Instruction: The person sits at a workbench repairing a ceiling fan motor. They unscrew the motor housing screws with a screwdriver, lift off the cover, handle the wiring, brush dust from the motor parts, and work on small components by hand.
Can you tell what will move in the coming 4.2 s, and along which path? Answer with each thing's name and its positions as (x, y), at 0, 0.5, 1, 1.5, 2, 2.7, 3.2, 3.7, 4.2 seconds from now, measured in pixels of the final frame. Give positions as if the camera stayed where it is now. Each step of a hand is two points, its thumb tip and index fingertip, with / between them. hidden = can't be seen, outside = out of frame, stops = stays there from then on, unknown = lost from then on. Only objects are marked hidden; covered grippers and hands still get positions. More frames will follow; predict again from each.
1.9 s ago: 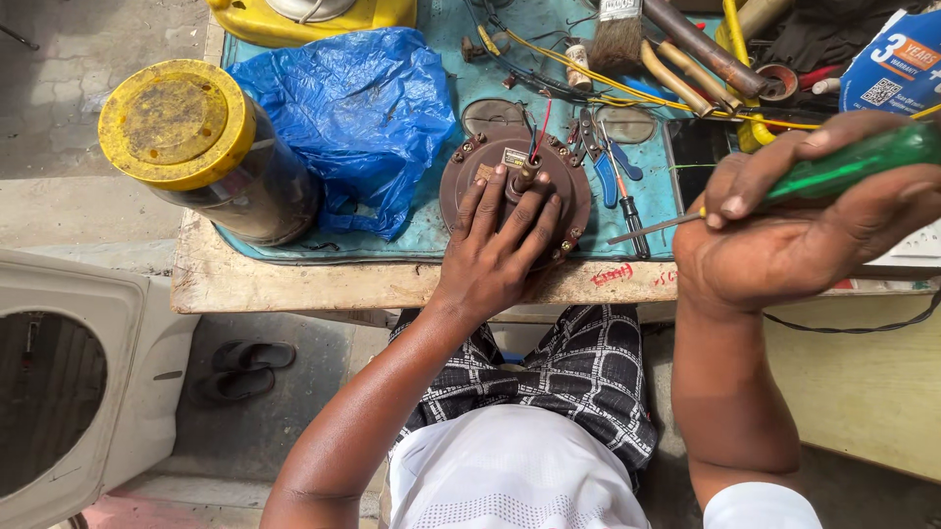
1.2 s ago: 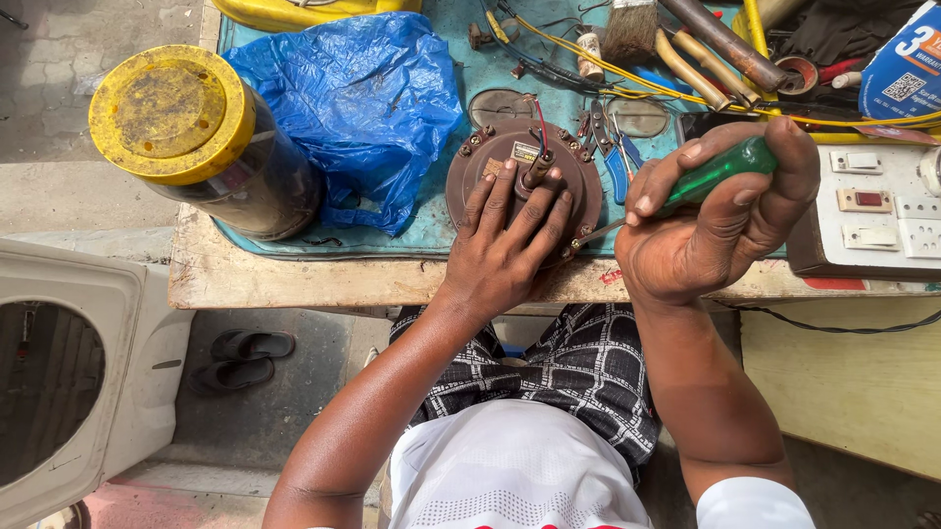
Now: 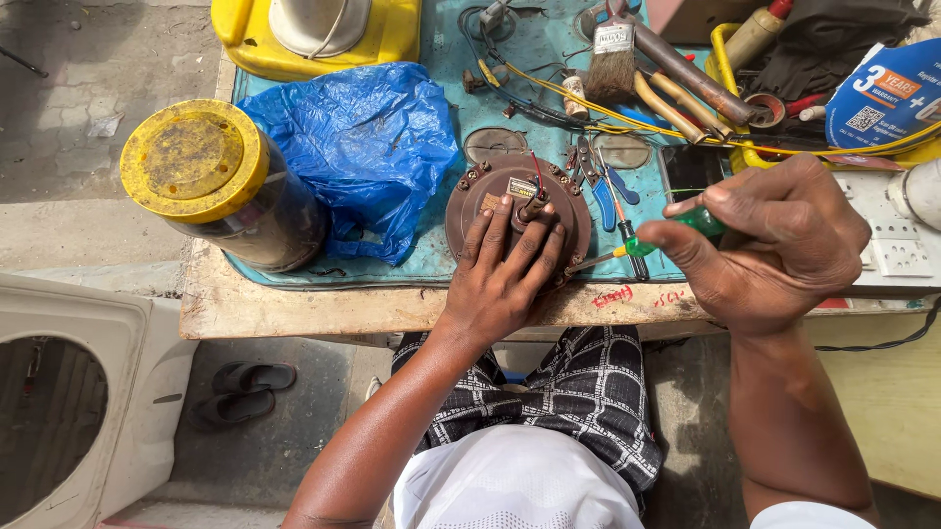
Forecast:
green-handled screwdriver: (669, 235) (657, 228) (653, 235) (646, 230) (641, 239) (636, 241) (592, 256) (592, 244) (592, 264)
left hand: (543, 266)/(557, 225) (541, 267)/(557, 224) (539, 266)/(557, 225) (541, 268)/(555, 227) (542, 272)/(555, 228) (535, 272)/(552, 232) (541, 282)/(554, 244) (548, 282)/(561, 242) (545, 288)/(563, 252)
right hand: (657, 235)/(705, 203) (664, 219)/(716, 195) (671, 221)/(724, 194) (669, 237)/(714, 195) (660, 237)/(717, 210) (653, 247)/(674, 216) (687, 255)/(648, 278) (675, 225)/(635, 237) (730, 262)/(691, 302)

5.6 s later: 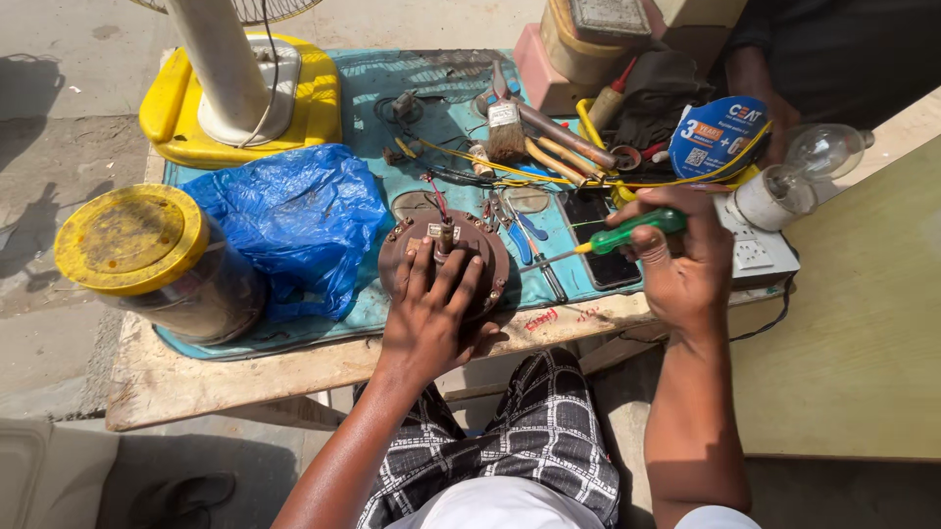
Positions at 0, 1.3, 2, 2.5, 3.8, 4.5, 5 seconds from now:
green-handled screwdriver: (610, 240) (572, 247) stops
dark cloth rag: (662, 96) (662, 96) outside (754, 211) (660, 271) (636, 282) (650, 292)
left hand: (493, 324)/(474, 259) (373, 399)/(353, 365) (548, 355)/(539, 299) (660, 78)/(757, 14) (658, 353)/(666, 320) (650, 334)/(633, 252) (627, 335)/(637, 279)
right hand: (634, 231)/(645, 203) (665, 191)/(686, 169) outside (736, 223)/(711, 175) (669, 260)/(660, 236) (677, 342)/(605, 271) (634, 343)/(618, 292)

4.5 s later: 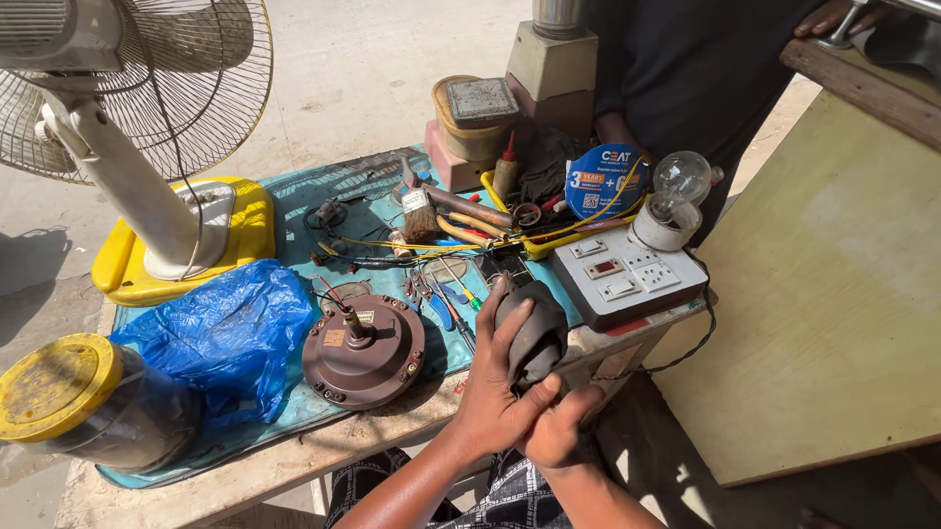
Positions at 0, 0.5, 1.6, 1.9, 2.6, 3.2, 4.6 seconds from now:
round brown fan motor: (363, 350) (363, 350) (375, 355) (383, 355) stops
dark cloth rag: (534, 331) (545, 338) (529, 177) stops
left hand: (549, 378)/(522, 304) (528, 383)/(539, 326) (372, 338)/(355, 321) (375, 335)/(366, 321) (374, 326)/(375, 304) (378, 324)/(380, 308) (377, 315)/(383, 301)
right hand: (603, 377)/(525, 323) (551, 388)/(536, 342) (482, 417)/(478, 413) (506, 449)/(502, 447) (394, 337)/(396, 312) (361, 312)/(377, 300) (392, 331)/(395, 324)

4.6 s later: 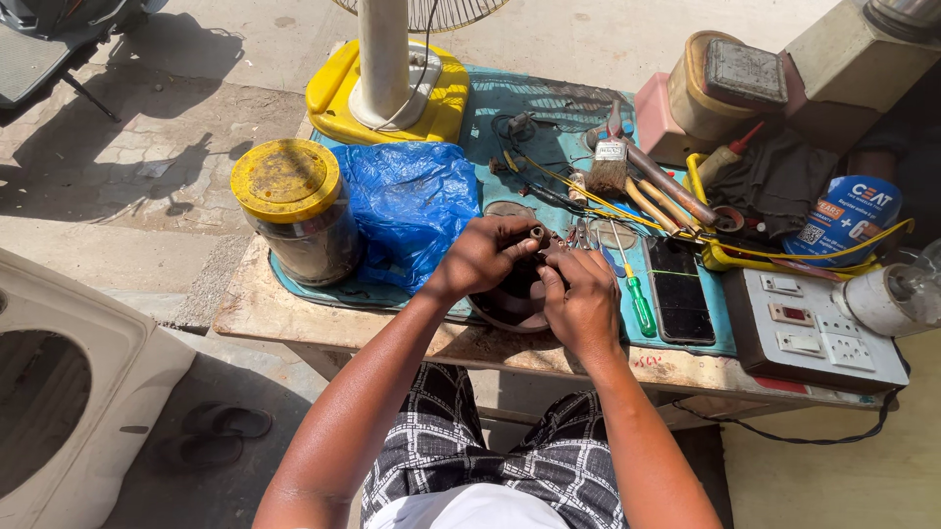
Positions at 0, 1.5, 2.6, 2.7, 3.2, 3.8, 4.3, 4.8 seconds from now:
round brown fan motor: (515, 288) (522, 270) (521, 281) stops
small brown connector part: (496, 166) (496, 166) (496, 166) (496, 166) (496, 166) (496, 166) (482, 145) (465, 121)
left hand: (537, 246)/(546, 235) (510, 317)/(544, 281) (451, 299)/(435, 278) (449, 299)/(434, 277) (452, 306)/(440, 291) (487, 179)/(479, 158) (494, 162)/(474, 152) (495, 132)/(473, 114)
right hand: (546, 267)/(551, 262) (544, 256)/(529, 219) (529, 252)/(561, 243) (525, 254)/(542, 228) (520, 251)/(542, 240) (670, 348)/(679, 371) (696, 400)/(712, 425) (594, 143)/(634, 132)

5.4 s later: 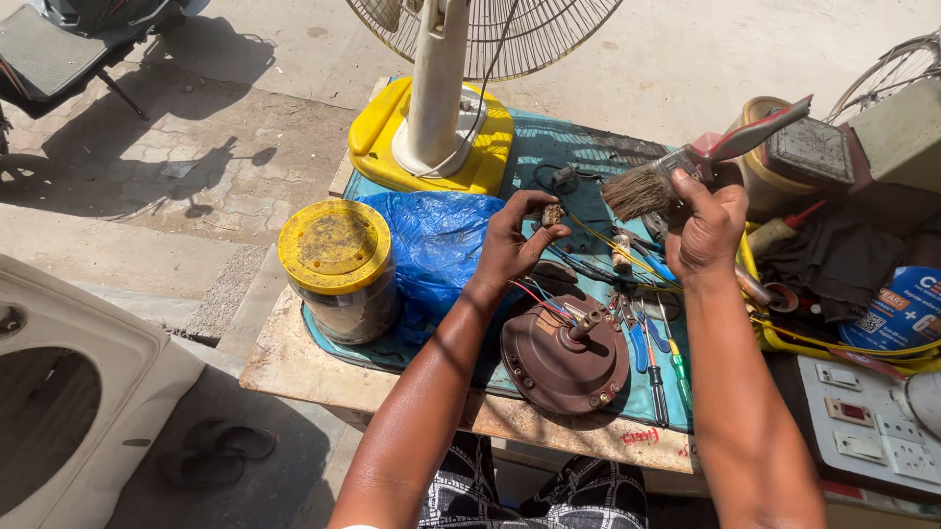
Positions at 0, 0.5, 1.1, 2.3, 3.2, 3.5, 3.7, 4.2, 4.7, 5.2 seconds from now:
paintbrush with red and grey handle: (691, 165) (678, 168) (698, 179) (618, 223) (731, 189) (664, 235) (664, 237) stops
small brown connector part: (551, 216) (550, 221) (544, 211) (541, 219) (516, 212) (517, 198) (526, 198) (562, 214) (585, 228) (598, 238)
left hand: (565, 231)/(553, 202) (566, 234)/(553, 208) (533, 204)/(554, 204) (515, 197)/(564, 208) (483, 189)/(520, 185) (501, 193)/(524, 181) (514, 198)/(532, 184) (562, 231)/(563, 190) (581, 248)/(586, 211) (586, 264)/(597, 222)
right hand: (682, 175)/(693, 153) (650, 183)/(681, 164) (671, 190)/(695, 175) (607, 230)/(615, 220) (720, 188)/(732, 181) (656, 225)/(667, 206) (614, 243)/(612, 228) (592, 240)/(598, 233) (595, 248)/(596, 236) (599, 255)/(601, 237)

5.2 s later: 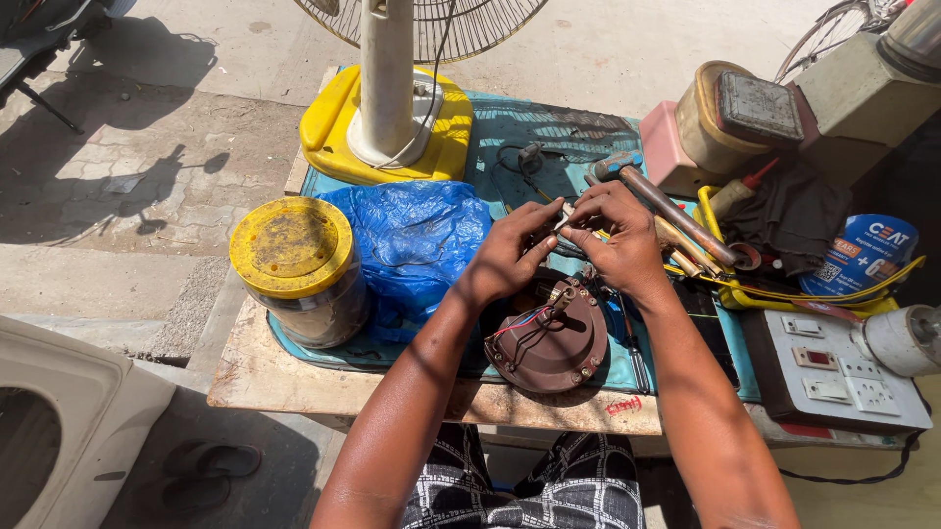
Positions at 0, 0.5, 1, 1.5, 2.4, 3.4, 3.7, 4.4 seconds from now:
small brown connector part: (565, 215) (574, 239) (625, 308) (559, 304) (558, 294) (566, 287) (559, 289) (550, 294)
left hand: (556, 242)/(563, 199) (560, 256)/(559, 206) (567, 306)/(546, 280) (544, 291)/(553, 283) (528, 331)/(559, 281) (549, 318)/(554, 277) (544, 320)/(545, 281) (543, 324)/(549, 276)
right hand: (568, 232)/(567, 213) (596, 252)/(593, 231) (641, 324)/(645, 305) (561, 325)/(556, 307) (565, 314)/(568, 298) (567, 315)/(569, 302) (557, 315)/(567, 303) (557, 320)/(567, 304)

